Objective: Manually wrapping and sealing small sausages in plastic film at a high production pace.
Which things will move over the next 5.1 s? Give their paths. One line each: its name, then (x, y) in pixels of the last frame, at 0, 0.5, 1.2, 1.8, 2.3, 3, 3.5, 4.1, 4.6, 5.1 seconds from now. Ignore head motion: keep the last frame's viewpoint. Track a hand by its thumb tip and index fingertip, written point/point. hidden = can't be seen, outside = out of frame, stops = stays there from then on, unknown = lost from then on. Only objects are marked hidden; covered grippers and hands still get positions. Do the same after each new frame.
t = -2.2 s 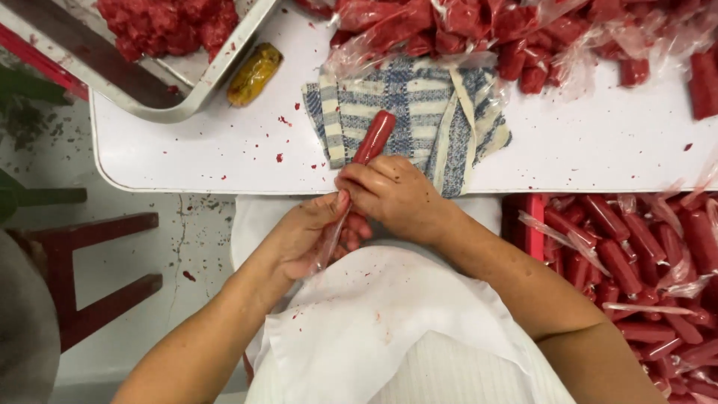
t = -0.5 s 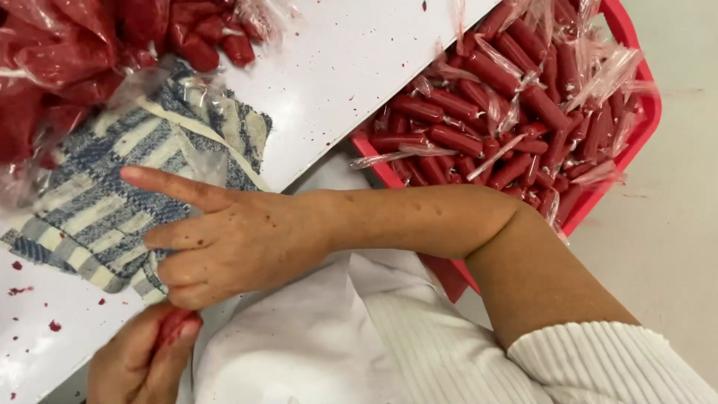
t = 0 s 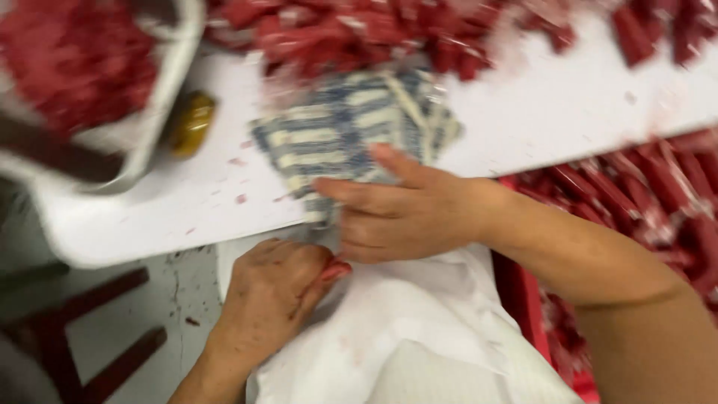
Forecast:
red sausage in clear plastic sleeve: (320, 275) outside (125, 295) (125, 309) (216, 249) (278, 213) (366, 186) (357, 232) (313, 175) (338, 209)
left hand: (337, 271)/(315, 279) outside/(129, 379) (73, 293)/(145, 286) (75, 314)/(151, 306) (221, 237)/(229, 223) (268, 215)/(287, 226) (167, 225)/(196, 188) (319, 266)/(314, 269) (350, 188)/(365, 209) (348, 201)/(346, 218)
right hand: (342, 244)/(358, 227) outside/(57, 38) (226, 151)/(181, 160) (99, 181)/(53, 179) (183, 215)/(181, 233) (321, 196)/(313, 218) (334, 184)/(331, 192) (355, 264)/(343, 269) (351, 170)/(352, 175) (359, 187)/(361, 204)

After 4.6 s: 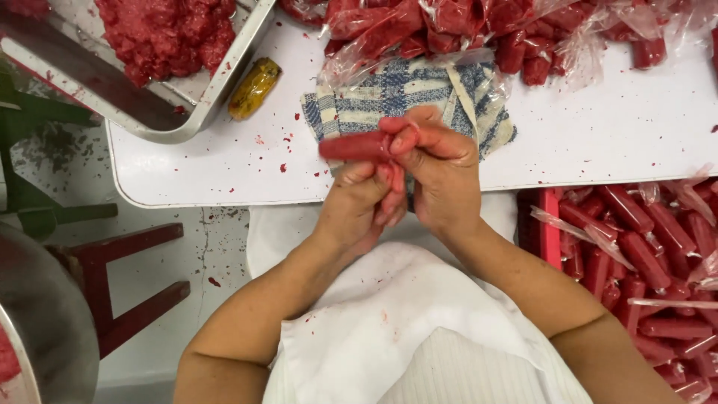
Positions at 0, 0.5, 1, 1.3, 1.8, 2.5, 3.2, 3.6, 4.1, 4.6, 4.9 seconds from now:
red sausage in clear plastic sleeve: (357, 147) (375, 184) (399, 179) (423, 148) (378, 190) hidden hidden hidden hidden hidden hidden
red sausage in clear plastic sleeve: (384, 35) (384, 35) (384, 35) (384, 35) (384, 35) (384, 35) (392, 43) (425, 97) (418, 116) (388, 153) (360, 178)
left hand: (390, 166)/(401, 190) (387, 178)/(381, 195) (414, 192)/(387, 166) (405, 194)/(381, 153) (362, 182)/(366, 181) (389, 112)/(401, 74) (362, 74)/(361, 65) (399, 51)/outside (425, 139)/(418, 120) (388, 164)/(389, 151) (375, 193)/(362, 177)
right hand: (395, 147)/(394, 153) (400, 165)/(399, 182) (416, 178)/(395, 168) (383, 156)/(396, 126) (388, 180)/(377, 177) outside (414, 161)/(427, 102) outside (472, 45)/outside (443, 106)/(436, 136) (397, 132)/(400, 152)

